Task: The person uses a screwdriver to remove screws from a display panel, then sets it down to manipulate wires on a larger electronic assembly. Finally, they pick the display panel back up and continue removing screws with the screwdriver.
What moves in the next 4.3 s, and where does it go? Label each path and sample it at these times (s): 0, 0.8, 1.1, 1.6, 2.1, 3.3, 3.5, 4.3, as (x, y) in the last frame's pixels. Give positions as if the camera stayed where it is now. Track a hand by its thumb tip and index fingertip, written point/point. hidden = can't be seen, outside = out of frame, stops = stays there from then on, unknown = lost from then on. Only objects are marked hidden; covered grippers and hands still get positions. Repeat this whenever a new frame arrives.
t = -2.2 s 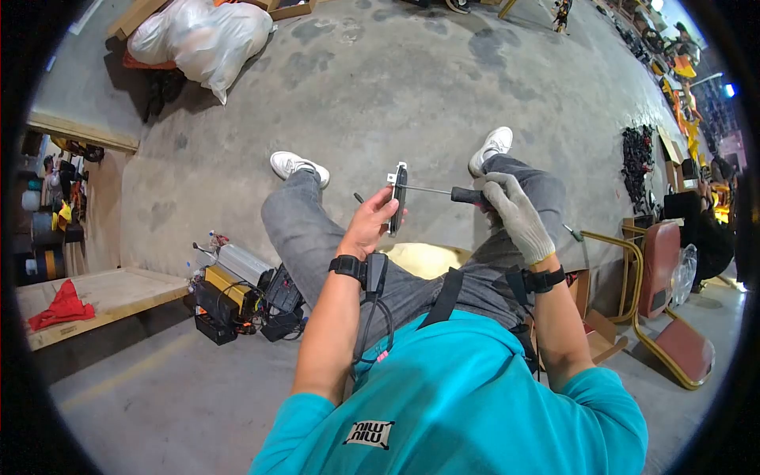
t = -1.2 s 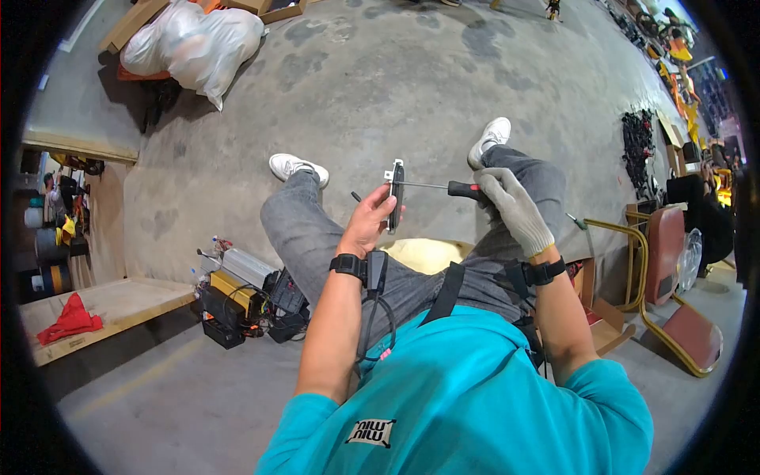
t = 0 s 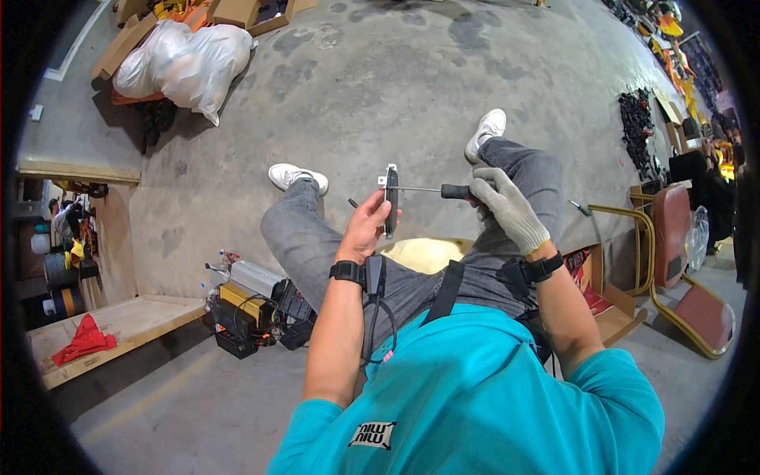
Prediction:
black oval display panel: (391, 201) (391, 200) (391, 201) (390, 200) (389, 198) (368, 199) (369, 201) (381, 202)
screwdriver with black and red handle: (449, 191) (449, 188) (449, 189) (445, 188) (441, 188) (413, 168) (411, 166) (426, 158)
left hand: (388, 201)/(391, 190) (389, 202)/(391, 191) (390, 202)/(392, 190) (388, 202)/(390, 191) (385, 198)/(388, 187) (371, 204)/(373, 197) (372, 203)/(372, 198) (381, 197)/(385, 193)
right hand: (475, 192)/(476, 178) (473, 195)/(474, 174) (472, 191)/(473, 180) (472, 195)/(469, 179) (467, 191)/(463, 183) (416, 165)/(421, 169) (415, 164)/(420, 168) (446, 160)/(443, 154)

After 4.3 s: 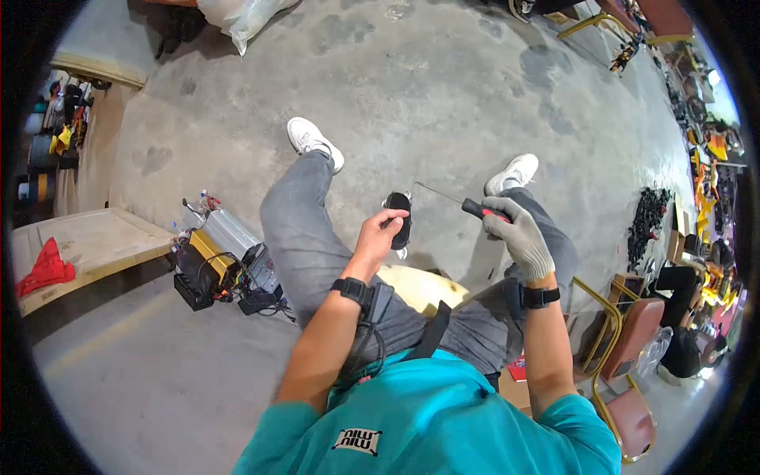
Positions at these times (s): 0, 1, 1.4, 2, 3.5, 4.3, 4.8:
screwdriver with black and red handle: (468, 205) (467, 260) (466, 261) (467, 262) (489, 250) (491, 255) (487, 261)
right hand: (489, 220)/(485, 207) (490, 282)/(487, 260) (489, 283)/(486, 263) (491, 282)/(487, 264) (520, 263)/(519, 249) (523, 270)/(522, 253) (521, 273)/(519, 256)

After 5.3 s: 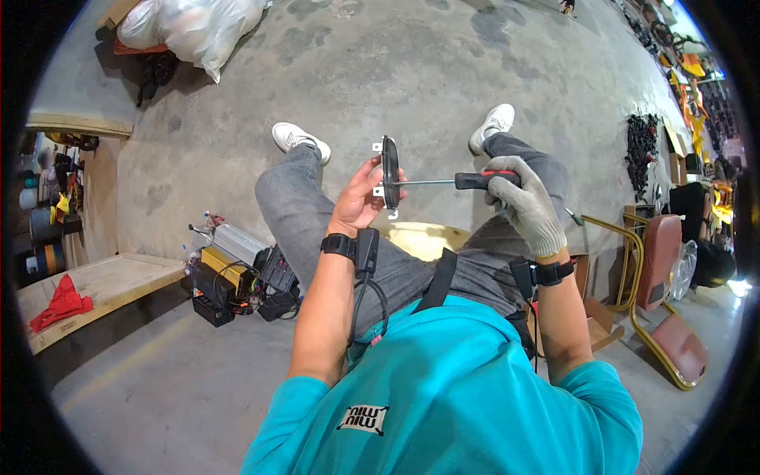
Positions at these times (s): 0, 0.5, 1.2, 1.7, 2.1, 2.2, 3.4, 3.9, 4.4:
black oval display panel: (389, 175) (391, 176) (391, 178) (391, 179) (392, 179) (392, 179) (393, 181) (393, 180) (403, 191)
screwdriver with black and red handle: (462, 180) (460, 182) (458, 185) (458, 186) (459, 188) (458, 189) (458, 188) (460, 190) (452, 157)
left hand: (378, 170)/(387, 156) (379, 172)/(389, 159) (382, 173)/(388, 160) (381, 172)/(387, 160) (386, 174)/(389, 162) (385, 173)/(389, 161) (385, 175)/(390, 163) (385, 173)/(390, 163) (393, 181)/(408, 181)
right hand: (497, 181)/(491, 170) (495, 183)/(489, 170) (491, 186)/(488, 172) (489, 189)/(490, 172) (490, 187)/(491, 173) (488, 188)/(488, 176) (486, 187)/(484, 179) (490, 188)/(481, 187) (436, 185)/(441, 173)

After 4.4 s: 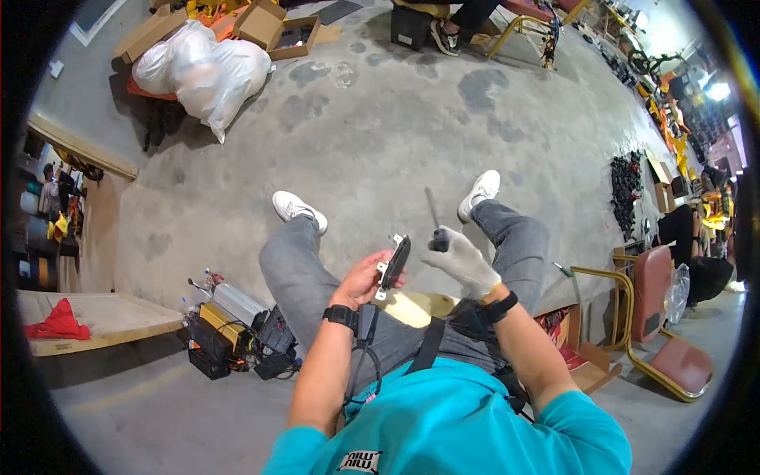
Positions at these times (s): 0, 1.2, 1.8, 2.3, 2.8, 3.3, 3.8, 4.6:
black oval display panel: (395, 264) (364, 253) (366, 253) (365, 254) (364, 248) (365, 251) (381, 260) (383, 259)
screwdriver with black and red handle: (438, 232) (409, 247) (407, 260) (403, 255) (404, 252) (419, 231) (435, 265) (435, 273)
left hand: (386, 255)/(399, 255) (356, 239)/(363, 234) (366, 247)/(367, 239) (358, 247)/(365, 243) (359, 237)/(347, 230) (368, 246)/(373, 237) (383, 252)/(389, 240) (382, 250)/(388, 248)
right hand: (425, 258)/(429, 247) (397, 261)/(398, 262) (414, 254)/(423, 261) (407, 256)/(409, 260) (409, 251)/(414, 258) (426, 239)/(432, 243) (451, 276)/(448, 282) (449, 282)/(447, 287)

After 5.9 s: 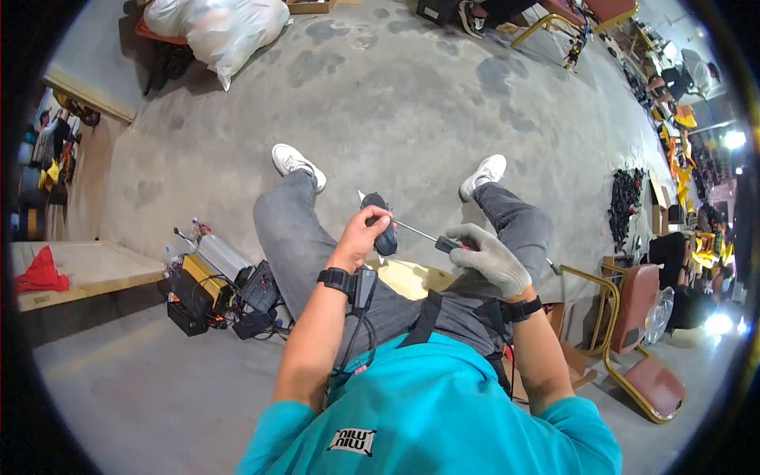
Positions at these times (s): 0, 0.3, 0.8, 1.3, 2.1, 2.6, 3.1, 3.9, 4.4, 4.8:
black oval display panel: (380, 224) (378, 223) (379, 219) (377, 219) (376, 208) stops
screwdriver with black and red handle: (442, 242) (446, 225) (462, 217) (449, 215) (446, 212) (445, 212) (443, 214) stops
left hand: (388, 218)/(390, 217) (386, 214)/(388, 213) (382, 216)/(362, 181) (382, 216)/(379, 189) (386, 220)/(381, 186) (389, 225)/(384, 188) (388, 222)/(384, 186) (381, 231)/(382, 187) stops
right hand: (457, 254)/(451, 242) (473, 228)/(471, 221) (488, 226)/(488, 214) (476, 227)/(475, 214) (474, 224)/(474, 211) (473, 221)/(472, 213) (471, 224)/(475, 211) (472, 218)/(472, 209) stops

